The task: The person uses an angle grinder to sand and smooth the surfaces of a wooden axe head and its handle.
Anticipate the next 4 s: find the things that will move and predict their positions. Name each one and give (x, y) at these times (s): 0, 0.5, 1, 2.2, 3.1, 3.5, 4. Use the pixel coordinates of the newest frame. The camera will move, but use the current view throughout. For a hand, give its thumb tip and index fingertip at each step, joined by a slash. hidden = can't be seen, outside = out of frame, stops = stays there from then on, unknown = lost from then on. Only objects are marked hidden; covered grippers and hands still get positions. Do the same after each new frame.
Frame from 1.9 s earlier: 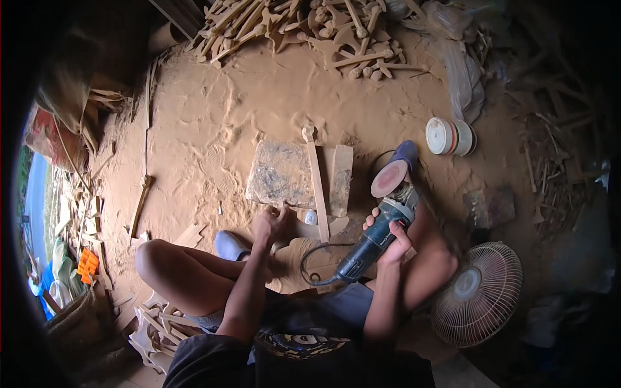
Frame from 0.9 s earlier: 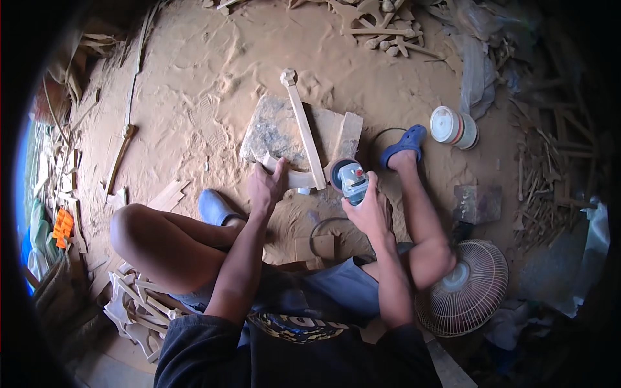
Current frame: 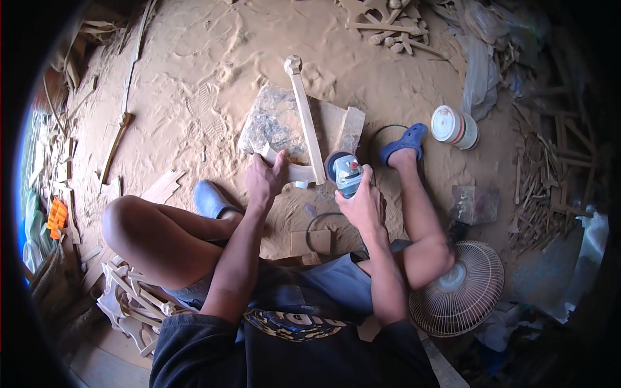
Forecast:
wooden axe with knobbed handle: (310, 136) (312, 136) (309, 136) (330, 125) stops
teal angle grinder: (350, 181) (355, 169) (356, 181) (353, 172) (364, 165) stops
left hand: (285, 154)/(264, 165) (287, 154)/(265, 165) (285, 153)/(263, 164) (298, 140)/(270, 139) (297, 144)/(268, 141) (299, 144)/(272, 140) (294, 141)/(267, 140)
right hand: (342, 192)/(369, 164) (346, 179)/(374, 154) (346, 190)/(374, 166) (346, 183)/(370, 156) (355, 175)/(382, 151) stops

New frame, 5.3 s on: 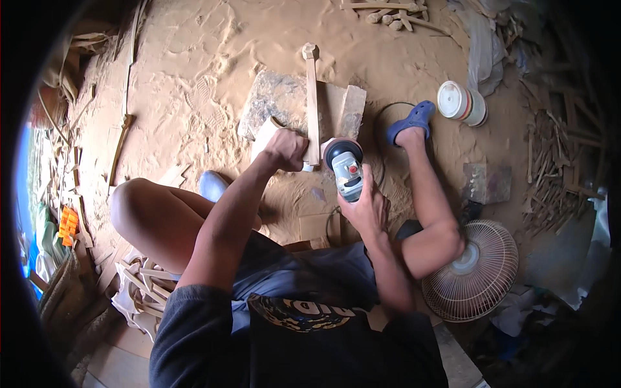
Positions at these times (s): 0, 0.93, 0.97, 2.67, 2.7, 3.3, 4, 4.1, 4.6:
wooden axe with knobbed handle: (312, 118) (314, 121) (314, 120) (290, 44) (291, 54) (318, 162) stops
teal angle grinder: (348, 178) (364, 163) (366, 160) (427, 164) (427, 163) (361, 131) (340, 133) (342, 138) (353, 134)
left hand: (294, 155)/(295, 153) (293, 157)/(294, 154) (293, 157)/(294, 154) (251, 17)/(249, 29) (255, 25)/(252, 36) (306, 119)/(298, 129) (306, 120)/(296, 128) (304, 123)/(294, 127) (305, 118)/(296, 130)
right hand: (342, 194)/(366, 163) (352, 174)/(383, 147) (354, 171)/(385, 145) (420, 154)/(443, 147) (418, 154)/(443, 146) (349, 147)/(379, 118) (332, 146)/(361, 119) (333, 150)/(363, 124) (342, 144)/(375, 120)

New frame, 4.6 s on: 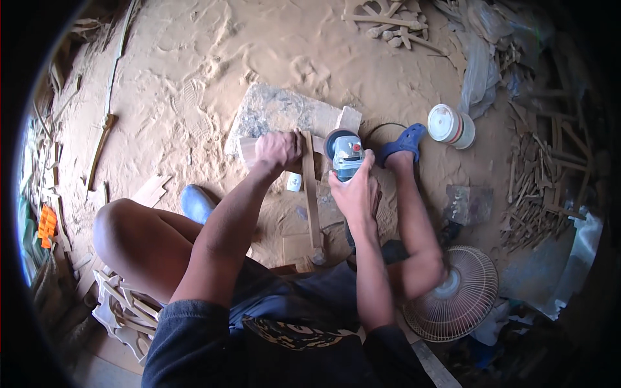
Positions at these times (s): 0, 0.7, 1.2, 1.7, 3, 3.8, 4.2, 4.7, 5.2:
wooden axe with knobbed handle: (310, 182) (312, 180) (314, 179) (313, 179) (319, 195) stops
teal angle grinder: (348, 163) (368, 167) (352, 146) (352, 146) (355, 182) (341, 176) (348, 181) (357, 182) (379, 182)
left hand: (297, 138)/(286, 149) (296, 131)/(287, 150) (298, 133)/(290, 149) (298, 133)/(293, 149) (305, 152)/(294, 155) stops
right hand: (337, 173)/(372, 150) (354, 174)/(391, 156) (334, 142)/(357, 112) (333, 142)/(358, 113) (347, 195)/(376, 164) (334, 191)/(363, 158) (340, 196)/(373, 168) (347, 193)/(380, 167) (364, 187)/(396, 167)

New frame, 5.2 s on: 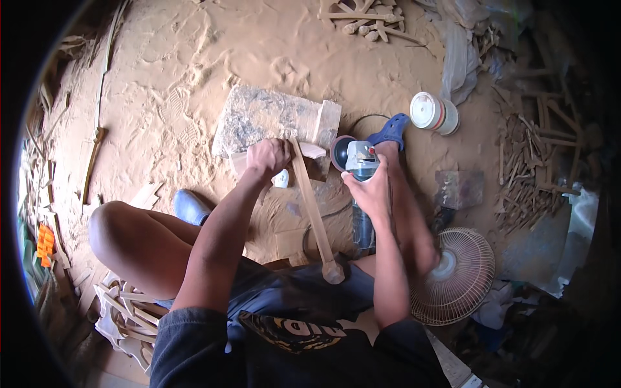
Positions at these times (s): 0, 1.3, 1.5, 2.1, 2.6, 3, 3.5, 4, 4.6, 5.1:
wooden axe with knobbed handle: (306, 189) (295, 171) (295, 152) (267, 149) (265, 142) stops
teal angle grinder: (362, 169) (390, 192) (394, 193) (362, 179) (315, 184) (314, 185) (356, 171) (314, 178) (309, 173) (334, 160)
left hand: (287, 145)/(279, 153) (307, 209)/(297, 201) (256, 175)/(262, 164) (261, 135)/(251, 101) (265, 128)/(238, 97) stops
right hand: (347, 174)/(377, 153) (386, 183)/(400, 172) (390, 183)/(407, 171) (345, 189)/(377, 164) (311, 200)/(332, 165) (309, 201)/(331, 167) (344, 180)/(376, 158) (309, 194)/(334, 160) (303, 188)/(327, 154) (323, 173)/(354, 146)

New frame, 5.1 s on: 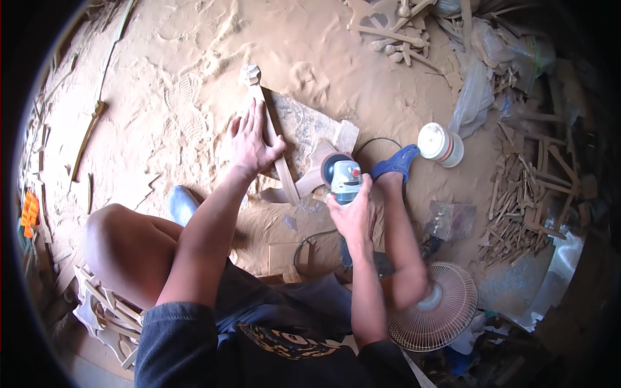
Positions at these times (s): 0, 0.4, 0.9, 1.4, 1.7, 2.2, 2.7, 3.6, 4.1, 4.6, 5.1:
wooden axe with knobbed handle: (277, 153) (277, 155) (278, 154) (279, 155) (276, 159) (277, 154) (271, 152) (303, 149) stops
teal angle grinder: (346, 186) (341, 175) (336, 162) (336, 164) (357, 195) (328, 174) (369, 213) (397, 214) (379, 137) (353, 117) (388, 127)
left hand: (279, 139)/(258, 101) (278, 139)/(257, 102) (278, 139)/(259, 101) (280, 140)/(260, 101) (278, 140)/(258, 101) (278, 140)/(260, 102) (273, 136)/(255, 100) (290, 150)/(295, 139) (308, 162)/(304, 142) stops
right hand: (333, 197)/(368, 175) (333, 185)/(365, 162) (324, 175)/(354, 149) (324, 176)/(359, 154) (344, 201)/(378, 187) (320, 190)/(354, 167) (354, 216)/(388, 210) (384, 212)/(414, 206) (371, 125)/(388, 111) (337, 107)/(356, 89) (372, 112)/(391, 102)

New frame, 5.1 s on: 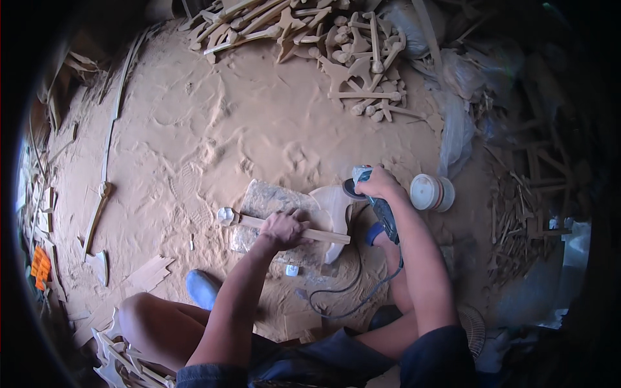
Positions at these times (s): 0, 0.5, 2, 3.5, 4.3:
teal angle grinder: (376, 200) (360, 199) (368, 203) (382, 230) (389, 228)
left hand: (312, 243)/(307, 226) (309, 243)/(304, 226) (304, 242)/(303, 224) (299, 251)/(305, 233) (301, 252)/(304, 233)
right hand: (359, 190)/(376, 173) (345, 190)/(361, 169) (362, 191)/(377, 179) (368, 214)/(382, 206) (374, 210)/(386, 205)

